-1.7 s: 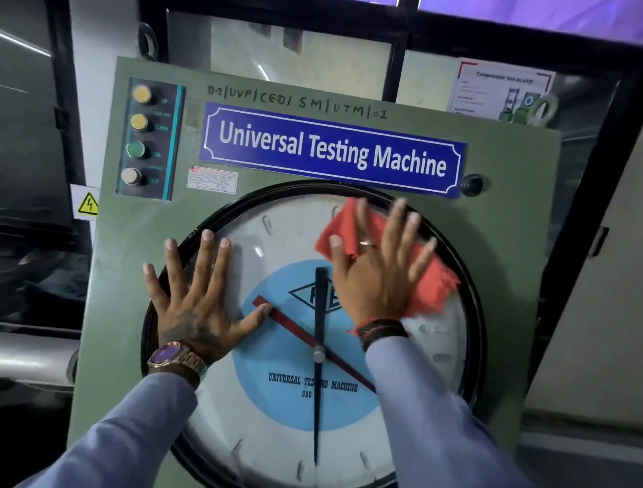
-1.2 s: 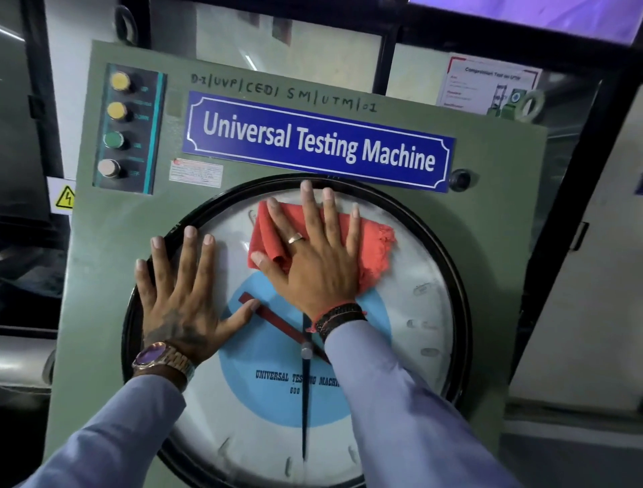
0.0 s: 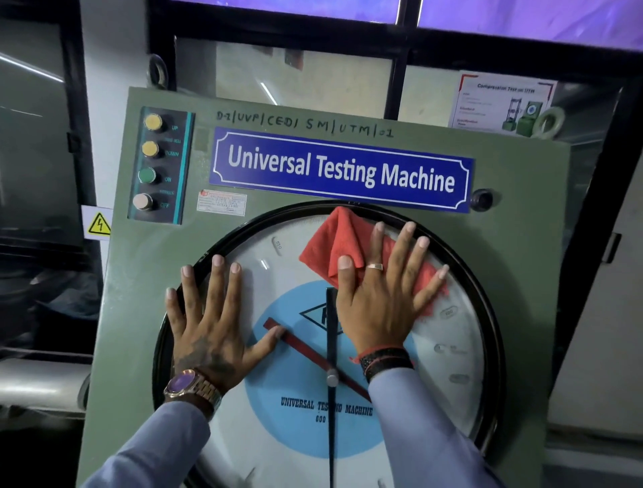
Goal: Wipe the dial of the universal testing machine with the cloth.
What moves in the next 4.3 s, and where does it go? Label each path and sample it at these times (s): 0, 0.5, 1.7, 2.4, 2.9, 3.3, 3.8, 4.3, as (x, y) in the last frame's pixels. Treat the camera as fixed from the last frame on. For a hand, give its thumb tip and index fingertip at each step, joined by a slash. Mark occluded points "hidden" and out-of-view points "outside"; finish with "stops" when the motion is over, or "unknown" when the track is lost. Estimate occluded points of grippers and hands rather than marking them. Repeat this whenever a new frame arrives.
red cloth: (364, 257) (348, 259) (338, 231) (309, 237) (393, 239) (474, 319) (322, 230) (405, 239)
left hand: (280, 328)/(232, 268) (277, 327)/(231, 266) (276, 328)/(233, 270) (262, 349)/(222, 291) (273, 343)/(238, 283) (301, 315)/(269, 252) (273, 331)/(240, 272) (270, 336)/(237, 275)
right hand: (352, 259)/(391, 231) (294, 259)/(307, 219) (282, 221)/(291, 184) (245, 238)/(247, 215) (354, 220)/(364, 216) (450, 273)/(454, 275) (261, 230)/(263, 206) (365, 222)/(377, 209)

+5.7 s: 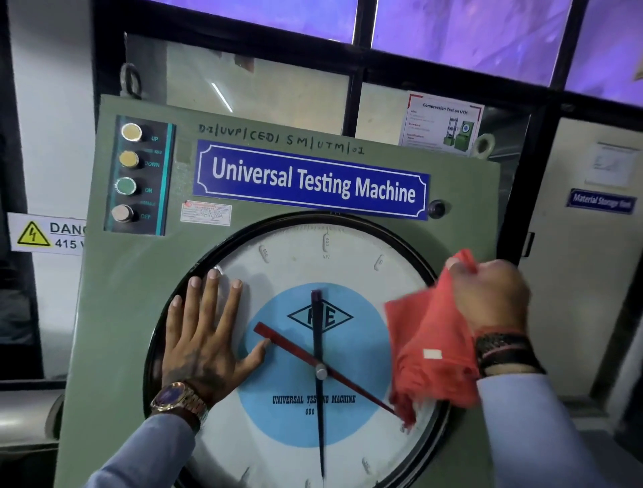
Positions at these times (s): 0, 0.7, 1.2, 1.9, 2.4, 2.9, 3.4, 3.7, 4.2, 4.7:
red cloth: (434, 342) (388, 293) (385, 285) (373, 291) (333, 290) (264, 326) (259, 336) (216, 397) (208, 413) outside
left hand: (262, 338)/(229, 281) (228, 315)/(203, 272) (212, 319)/(194, 273) (211, 331)/(197, 283) (214, 333)/(178, 279) (153, 343)/(160, 298) (143, 363)/(152, 314) (130, 388)/(152, 317) (119, 381)/(151, 322) (145, 397)/(145, 325)
right hand: (465, 252)/(467, 281) (360, 263)/(363, 238) (349, 244)/(342, 234) (359, 255)/(355, 226) (304, 259)/(303, 229) (236, 287)/(226, 257) (234, 295)/(227, 267) (200, 350)/(183, 323) (187, 365)/(180, 346) (194, 463)/(183, 435)

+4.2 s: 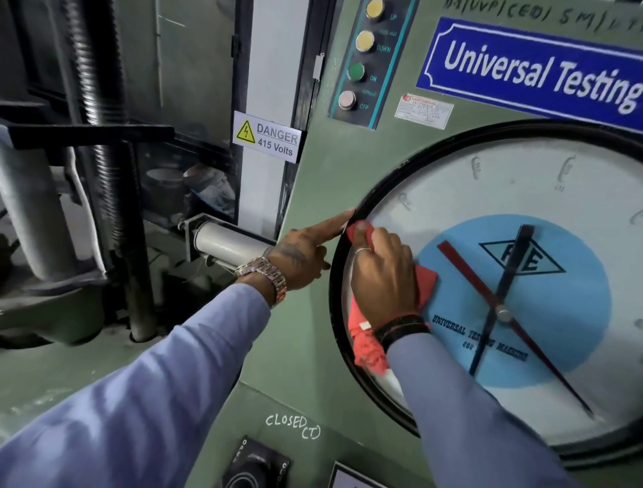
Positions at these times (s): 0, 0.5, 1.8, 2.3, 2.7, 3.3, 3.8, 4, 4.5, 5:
red cloth: (380, 302) (366, 373) (426, 451) outside outside outside outside outside (587, 485) outside
red dial needle: (502, 313) (502, 313) (502, 313) (502, 313) (502, 313) (502, 313) (509, 321) (516, 323) stops
left hand: (319, 248)/(354, 207) (333, 268)/(347, 208) (393, 364)/(428, 281) (431, 387)/(478, 311) (422, 384)/(471, 311) (458, 381)/(487, 300) (478, 370)/(500, 298) (513, 374)/(550, 291) (535, 373)/(574, 278) (593, 353)/(632, 248)
right hand: (372, 255)/(367, 238) (357, 335)/(350, 311) (386, 424)/(381, 389) (417, 444)/(406, 420) (470, 463)/(471, 451) (488, 487)/(492, 471) (562, 483)/(566, 464) outside/(558, 470) outside outside

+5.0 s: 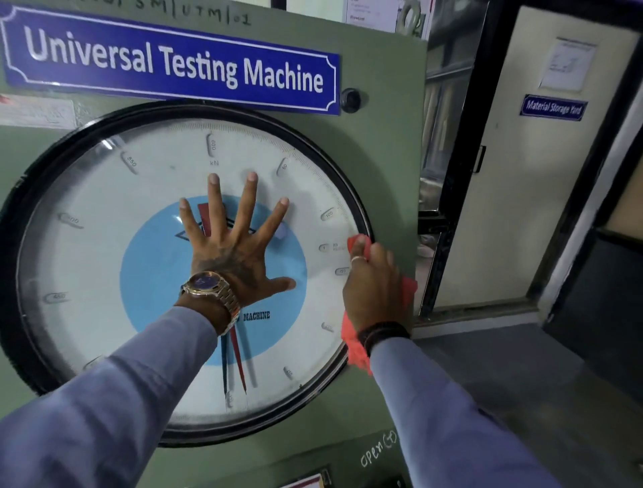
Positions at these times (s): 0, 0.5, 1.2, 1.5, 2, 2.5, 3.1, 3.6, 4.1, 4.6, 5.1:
red cloth: (367, 312) (371, 306) (356, 231) (328, 211) (298, 220) (293, 205) (271, 183) (239, 187) (240, 220) (109, 304) outside
left hand: (296, 287)/(279, 197) (296, 288)/(279, 196) (276, 271)/(249, 173) (259, 259)/(220, 159) (237, 252)/(200, 154) (205, 262)/(176, 162) (203, 262)/(181, 166) (179, 273)/(148, 175) (172, 275)/(140, 185) outside unknown
right hand: (366, 272)/(365, 252) (373, 265)/(371, 246) (338, 202)/(333, 172) (305, 171)/(297, 148) (293, 166)/(286, 144) (271, 153)/(260, 126) (224, 142)/(217, 109) (186, 147)/(175, 112) (230, 174)/(183, 118) (48, 207)/(54, 208) unknown

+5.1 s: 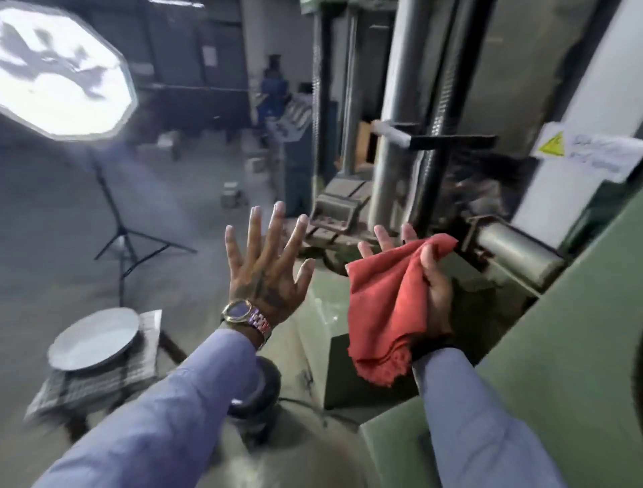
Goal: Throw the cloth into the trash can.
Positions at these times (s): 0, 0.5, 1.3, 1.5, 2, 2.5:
red cloth: (442, 339) (281, 316) (259, 323) (260, 326) (259, 334) (251, 339)
left hand: (311, 261)/(302, 217) (187, 302)/(176, 269) (198, 306)/(193, 282) (202, 307)/(198, 285) (207, 311)/(205, 291) (214, 313)/(212, 293)

